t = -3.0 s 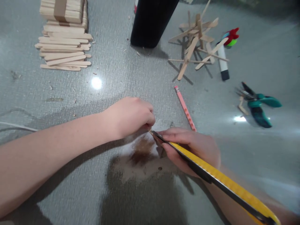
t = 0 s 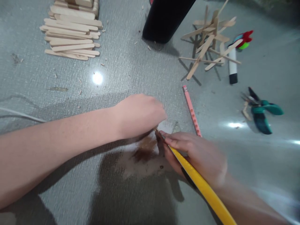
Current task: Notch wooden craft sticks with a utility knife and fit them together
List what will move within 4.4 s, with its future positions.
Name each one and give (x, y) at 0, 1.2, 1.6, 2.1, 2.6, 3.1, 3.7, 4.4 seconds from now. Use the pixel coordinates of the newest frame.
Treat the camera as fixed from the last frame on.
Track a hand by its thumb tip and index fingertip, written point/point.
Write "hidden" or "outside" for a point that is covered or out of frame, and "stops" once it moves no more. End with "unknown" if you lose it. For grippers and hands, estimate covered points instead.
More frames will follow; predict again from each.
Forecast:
yellow utility knife: (199, 181) hidden (252, 177) (272, 177) (274, 181) (258, 178) (253, 182) (249, 163)
wooden craft stick: (157, 134) (159, 139) (182, 136) (194, 137) (191, 136) (181, 130) (176, 132) (175, 132)
left hand: (150, 117)/(148, 124) (158, 125)/(151, 127) (175, 152)/(161, 149) (168, 136)/(171, 145) (165, 132)/(171, 134) (169, 125)/(175, 127) (162, 129)/(167, 131) (163, 133)/(172, 134)

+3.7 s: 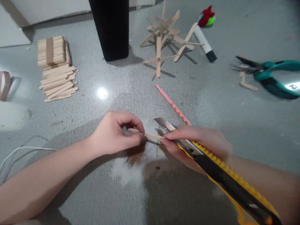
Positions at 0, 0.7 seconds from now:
yellow utility knife: (217, 171) (220, 151)
left hand: (138, 135)/(142, 136) (142, 138)/(151, 136)
right hand: (163, 137)/(163, 142) (164, 125)/(169, 125)

